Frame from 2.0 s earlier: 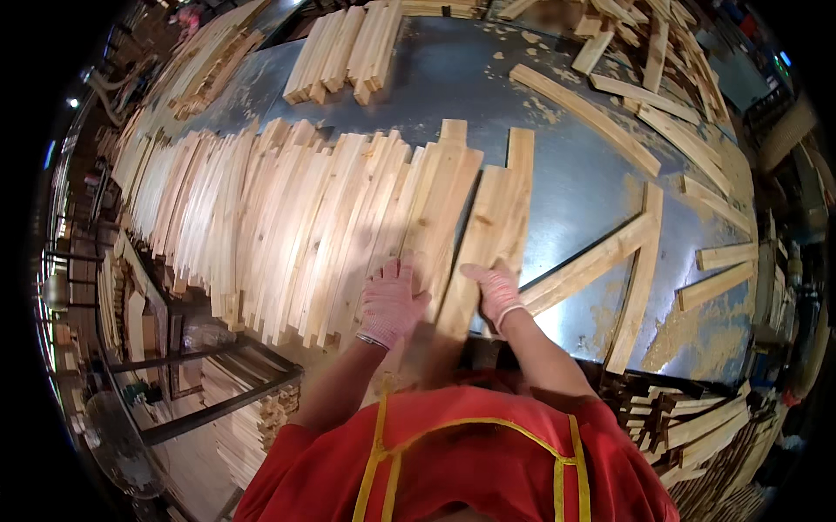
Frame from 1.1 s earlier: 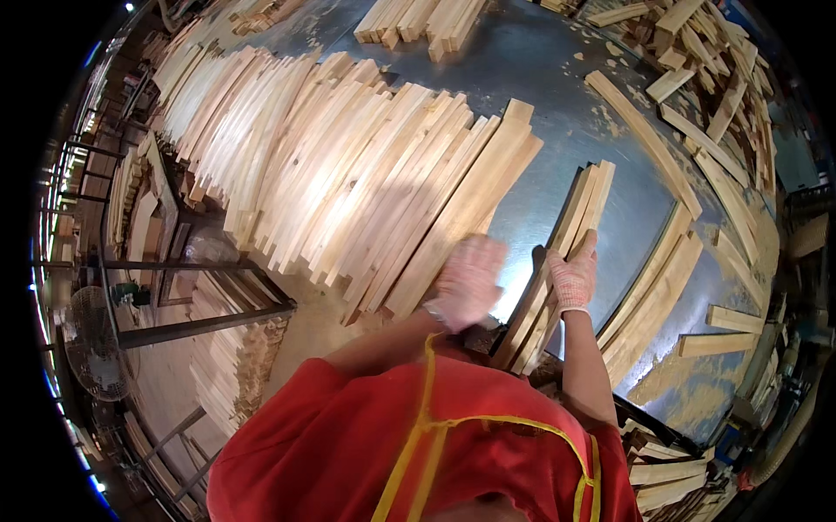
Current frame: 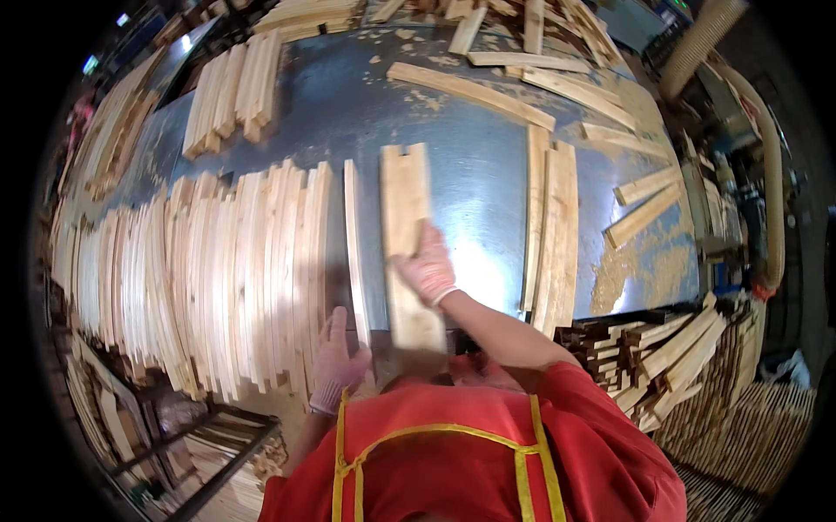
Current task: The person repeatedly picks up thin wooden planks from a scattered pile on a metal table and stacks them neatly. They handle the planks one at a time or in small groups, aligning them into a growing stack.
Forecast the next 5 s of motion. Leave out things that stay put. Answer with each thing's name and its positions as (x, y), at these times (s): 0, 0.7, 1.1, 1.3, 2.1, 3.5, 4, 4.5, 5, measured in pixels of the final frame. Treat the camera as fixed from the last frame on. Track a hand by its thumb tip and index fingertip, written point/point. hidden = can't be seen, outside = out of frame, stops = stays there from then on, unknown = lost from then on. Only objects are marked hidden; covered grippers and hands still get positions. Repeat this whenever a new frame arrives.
small bunch of pale wooden planks: (411, 251) (533, 224) (501, 239) (452, 233) hidden hidden hidden hidden hidden
long pale wooden plank: (536, 218) (523, 205) (497, 220) (427, 229) hidden hidden hidden hidden hidden
wide pale wooden plank: (562, 238) (562, 215) (537, 223) (473, 223) hidden hidden hidden hidden hidden
long tan wooden plank: (473, 91) (473, 91) (473, 91) (473, 91) (473, 91) (499, 137) (378, 232) (378, 232) hidden
long whitish wooden plank: (529, 60) (529, 60) (529, 60) (529, 60) (529, 60) (509, 124) (392, 238) (392, 238) hidden
pair of knotted wooden planks: (577, 94) (577, 94) (577, 94) (577, 94) (573, 96) (589, 152) (445, 222) hidden hidden
left hand: (362, 348)/(337, 310) (514, 286)/(492, 250) (461, 294)/(452, 271) (409, 325)/(395, 307) (446, 151)/(454, 123) (517, 153)/(505, 146) (450, 318)/(432, 279) (460, 158)/(452, 157) (485, 41)/(481, 44)
right hand: (396, 257)/(426, 221) (526, 250)/(540, 239) (487, 274)/(483, 262) (438, 298)/(441, 288) (593, 122)/(594, 106) (595, 179)/(584, 171) (439, 255)/(458, 246) (523, 126)/(524, 127) (539, 45)/(535, 47)

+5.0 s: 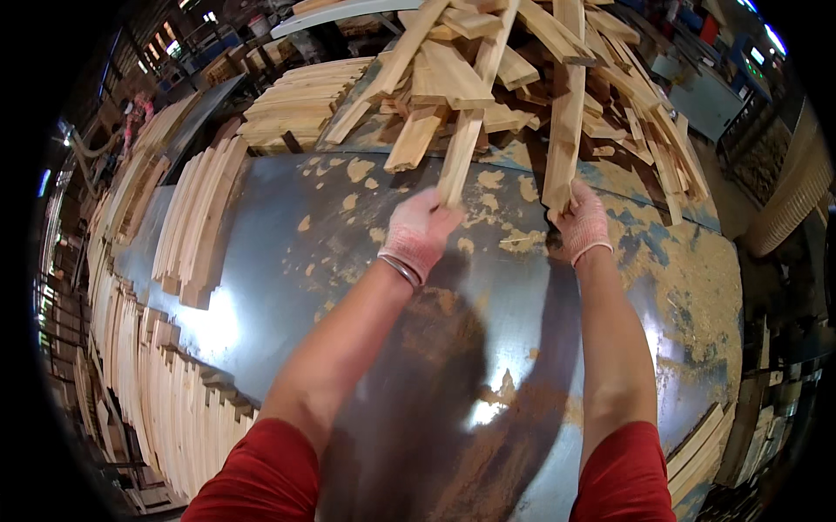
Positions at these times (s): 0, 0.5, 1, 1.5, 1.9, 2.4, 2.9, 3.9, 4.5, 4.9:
thin pale wooden plank: (655, 483) (655, 483) (655, 483) (655, 483) (639, 462) outside (326, 512) hidden hidden hidden
two yellowish wooden planks: (700, 450) (700, 450) (661, 469) (647, 466) (640, 476) (472, 509) (365, 499) hidden hidden hidden
narrow pale wooden plank: hidden hidden hidden hidden hidden hidden hidden (242, 497) (292, 510) (281, 517)
broad pale wooden plank: hidden hidden hidden hidden hidden hidden hidden hidden (249, 487) (135, 401)
left hand: (461, 197)/(454, 200) (444, 339)/(456, 323) outside/(428, 503) (546, 519)/(570, 492) (577, 497)/(598, 470) outside outside outside outside/(226, 520) (112, 456)/(114, 437)
right hand: (575, 183)/(569, 184) (647, 361)/(659, 341) (646, 493)/(662, 491) (643, 469)/(674, 464) (642, 475)/(675, 464) outside/(452, 515) outside/(358, 515) (245, 520)/(255, 488) (290, 519)/(296, 506) outside/(287, 508)

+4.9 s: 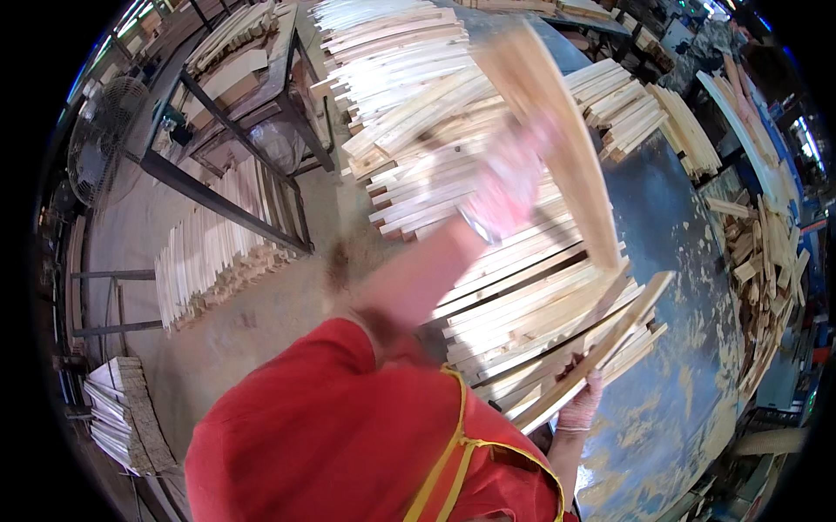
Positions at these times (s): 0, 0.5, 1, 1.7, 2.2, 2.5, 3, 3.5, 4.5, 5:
narrow pale wooden plank: (601, 352) (544, 245) (525, 228) (533, 217) (527, 216) (526, 214) (519, 216) (510, 196) hidden hidden
broad pale wooden plank: (555, 144) (436, 108) (425, 104) (500, 160) (509, 199) (508, 200) (505, 197) hidden hidden hidden
flat cream wooden plank: (418, 115) (418, 115) (418, 115) (418, 115) (425, 103) (421, 101) (484, 181) (487, 170) hidden hidden
left hand: (552, 145)/(559, 140) (548, 188)/(538, 177) (393, 124)/(391, 111) (460, 217)/(465, 207) (398, 144)/(401, 117) (404, 127)/(407, 114) (449, 189)/(456, 196) (469, 197)/(466, 191) (468, 171)/(487, 141) (429, 110)/(443, 82)
right hand: (593, 371)/(589, 347) (526, 285)/(522, 267) (525, 226)/(527, 225) (525, 207)/(536, 211) (506, 218)/(554, 221) (506, 219)/(554, 220) (497, 209)/(539, 223) (495, 205)/(509, 206) (482, 206)/(495, 208) (594, 412)/(607, 422)

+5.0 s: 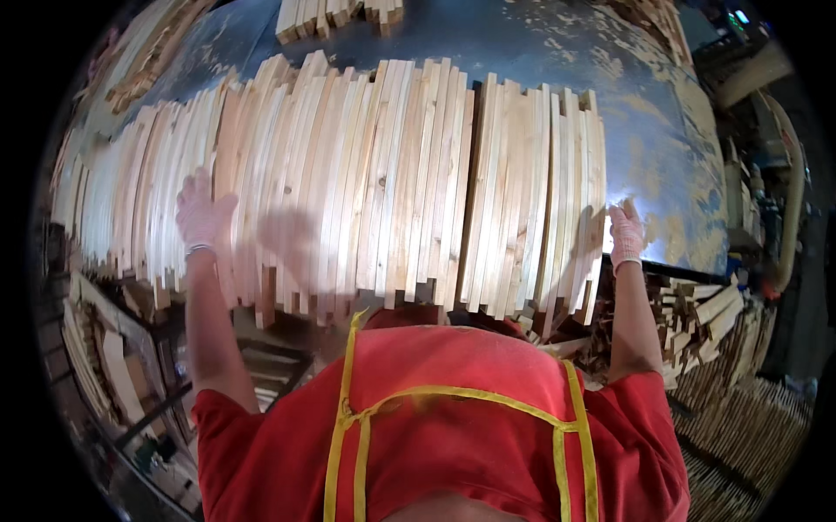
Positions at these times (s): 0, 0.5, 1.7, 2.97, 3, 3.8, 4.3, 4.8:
large bundle of aligned planks: (536, 202) (525, 202) (525, 151) (351, 174) (352, 175) hidden hidden hidden
left hand: (228, 197)/(205, 166) (440, 313)/(430, 309) (506, 150)/(443, 113) (265, 199)/(258, 185) (260, 197)/(253, 183) (401, 235)/(406, 204) (576, 292)/(600, 265) (673, 305)/(685, 295)
right hand: (611, 207)/(625, 201) (578, 204)/(578, 188) (606, 157)/(599, 145) (400, 220)/(419, 192) (408, 214)/(427, 186) (567, 291)/(576, 270) (649, 401)/(653, 400) (707, 348)/(707, 361)

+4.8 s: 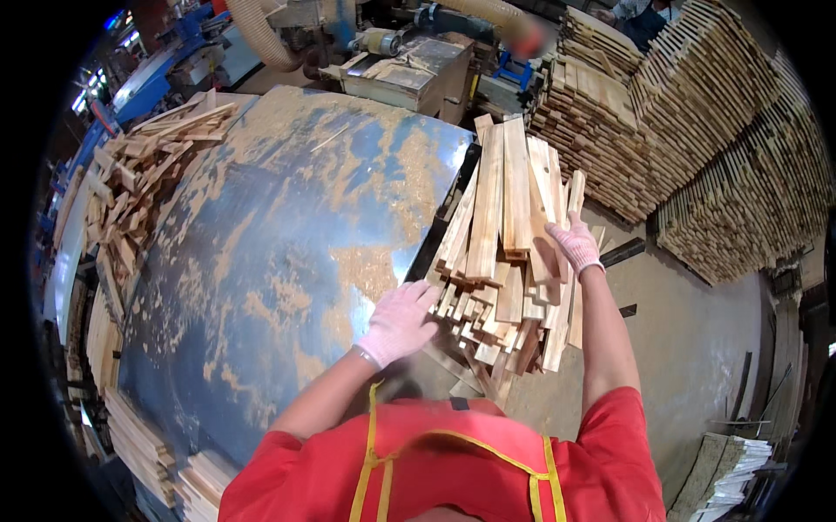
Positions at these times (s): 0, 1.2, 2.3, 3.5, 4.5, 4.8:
long light wooden plank: (486, 202) (390, 195) (348, 228) (355, 230) (342, 216) (344, 214)
dark-tipped wooden plank: (516, 185) (469, 187) (355, 234) (364, 226) (354, 204) (354, 201)
left hand: (434, 325)/(433, 289) (392, 244)/(371, 223) (356, 268)/(330, 237) (362, 255)/(340, 238) (352, 259)/(330, 228) (355, 260)/(333, 229)
right hand: (547, 226)/(572, 214) (466, 229)/(484, 199) (454, 218)/(457, 207) (364, 278)/(374, 254) (459, 190)/(491, 178) (481, 186)/(493, 172)

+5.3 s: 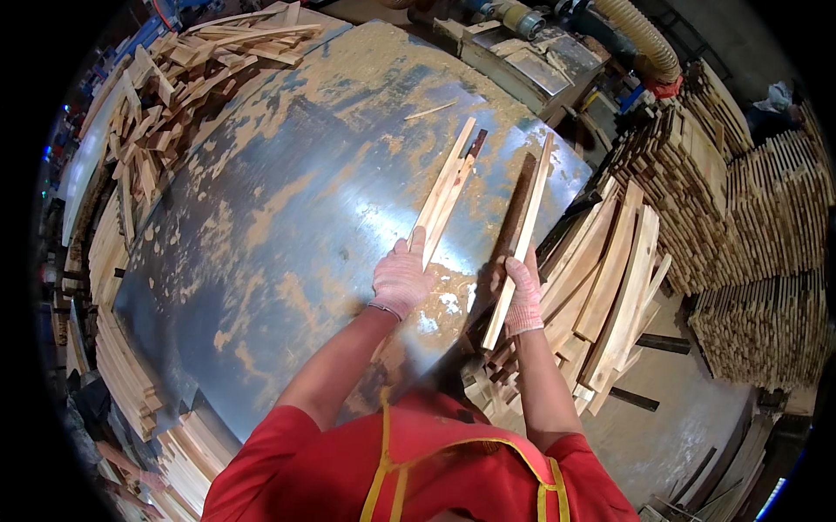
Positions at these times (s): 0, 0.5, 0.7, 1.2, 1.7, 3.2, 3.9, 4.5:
long light wooden plank: (431, 215) (424, 214) (432, 210) (425, 213) (431, 211) (422, 198) stops
smooth pale wooden plank: (521, 244) (450, 220) (457, 218) (451, 219) (457, 221) (449, 209) stops
thick pale wooden plank: hidden (579, 244) (576, 251) (585, 258) (470, 219) (458, 209) stops
few light wooden planks: hidden hidden hidden hidden hidden (613, 262) (610, 247) (516, 243)
left hand: (427, 275)/(413, 229) (439, 273)/(414, 227) (438, 272)/(416, 227) (433, 273)/(412, 227) (446, 267)/(414, 225) (459, 277)/(431, 224) (446, 275)/(424, 224) (452, 271)/(430, 226)
right hand: (508, 258)/(517, 239) (494, 235)/(508, 219) (565, 247)/(588, 241) (579, 259)/(610, 240) (458, 233)/(482, 210) (554, 243)/(569, 227) (597, 267)/(624, 252) (513, 258)/(514, 236)

